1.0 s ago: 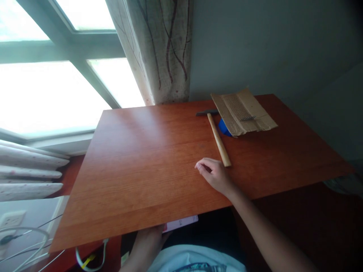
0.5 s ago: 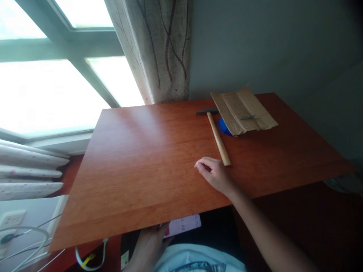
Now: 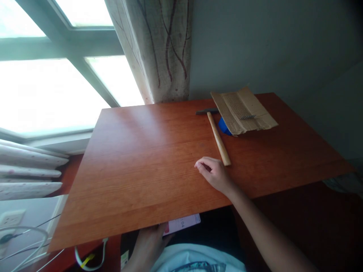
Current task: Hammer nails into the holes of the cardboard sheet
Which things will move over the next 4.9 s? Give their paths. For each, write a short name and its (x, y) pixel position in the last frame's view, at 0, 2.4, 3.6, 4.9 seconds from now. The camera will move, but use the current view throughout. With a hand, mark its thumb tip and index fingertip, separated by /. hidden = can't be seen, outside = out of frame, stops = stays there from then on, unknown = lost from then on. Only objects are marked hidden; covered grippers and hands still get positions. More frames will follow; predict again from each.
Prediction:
perforated cardboard sheet: (244, 112) (244, 112) (244, 112) (161, 111)
blue plastic container: (224, 127) (224, 127) (224, 127) (168, 134)
right hand: (197, 164)/(197, 171) (210, 163)/(208, 170) (268, 135)/(270, 131) (180, 119)/(181, 112)

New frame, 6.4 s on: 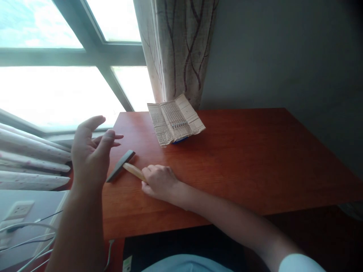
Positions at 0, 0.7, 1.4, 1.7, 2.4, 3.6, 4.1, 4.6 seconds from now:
perforated cardboard sheet: (175, 120) (175, 120) (175, 123) (174, 126) (171, 128) stops
wooden-handled hammer: (142, 176) (133, 175) stops
blue plastic container: (180, 141) (180, 141) (176, 146) hidden hidden hidden hidden hidden
right hand: (144, 183)/(146, 178) (149, 155)/(151, 158) (203, 115)/(189, 122) (195, 120)/(195, 129) (189, 126)/(191, 129) (164, 143)/(162, 133) stops

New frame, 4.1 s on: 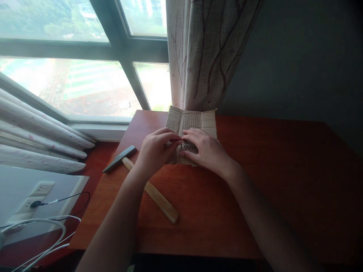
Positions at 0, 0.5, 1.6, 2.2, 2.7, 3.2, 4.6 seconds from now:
steel nail: (181, 141) hidden hidden (148, 160) stops
steel nail: hidden hidden hidden (151, 126) hidden hidden (144, 159)
left hand: (180, 141)/(182, 142) (154, 132)/(154, 132) (184, 147)/(185, 147) (147, 127)/(147, 127) (148, 157)/(144, 160) (178, 140)/(178, 137) (153, 132)/(151, 138)

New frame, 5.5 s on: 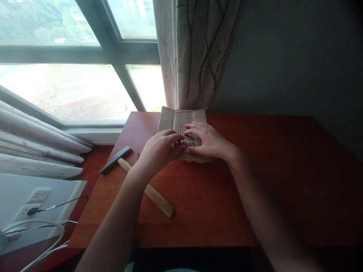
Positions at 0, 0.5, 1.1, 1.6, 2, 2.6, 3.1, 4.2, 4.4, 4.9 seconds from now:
steel nail: hidden (187, 131) (141, 156) (146, 160) (146, 160) (146, 160) (146, 160) (146, 160) (146, 160) hidden
steel nail: hidden hidden hidden hidden hidden (188, 139) (174, 117) (143, 158) (143, 158) hidden
left hand: (184, 146)/(185, 141) (183, 128)/(185, 128) (143, 157)/(140, 157) (139, 157)/(138, 155) (138, 151)/(137, 148) (184, 143)/(187, 141) (170, 118)/(170, 119) (137, 154)/(133, 158) (138, 152)/(135, 155) (183, 144)/(185, 142)

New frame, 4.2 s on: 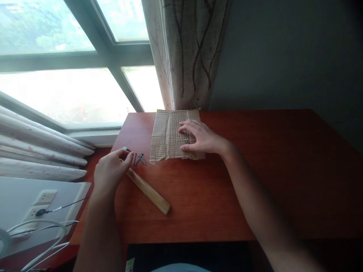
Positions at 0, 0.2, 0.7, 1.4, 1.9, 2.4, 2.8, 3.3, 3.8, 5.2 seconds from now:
steel nail: hidden hidden (184, 140) (185, 132) (134, 155) (139, 159) hidden hidden hidden hidden
steel nail: hidden hidden (188, 140) (188, 140) (188, 140) (188, 140) (188, 140) (158, 118) (136, 157) (141, 160)
left hand: (133, 154)/(130, 158) (134, 152)/(131, 155) (177, 142)/(179, 141) (179, 128)/(181, 129) (132, 152)/(130, 152) (135, 153)/(133, 153) (179, 141)/(181, 138) (151, 118)/(152, 119) (134, 156)/(131, 161) (136, 150)/(136, 156)

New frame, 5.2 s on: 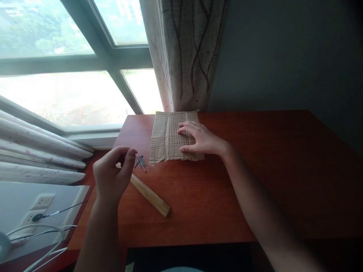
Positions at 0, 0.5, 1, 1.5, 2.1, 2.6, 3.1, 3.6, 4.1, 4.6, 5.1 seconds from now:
perforated cardboard sheet: (177, 137) (177, 137) (172, 133) (150, 125) stops
left hand: (136, 152)/(135, 158) (145, 140)/(142, 136) (152, 136)/(161, 135) (128, 134)/(129, 131) (215, 167)/(213, 170) (209, 168)/(210, 169) (210, 169)/(212, 169) stops
right hand: (181, 150)/(178, 136) (194, 125)/(198, 118) (187, 123)/(184, 129) (168, 110)/(166, 119) (209, 140)/(209, 149) (204, 149)/(202, 156) stops

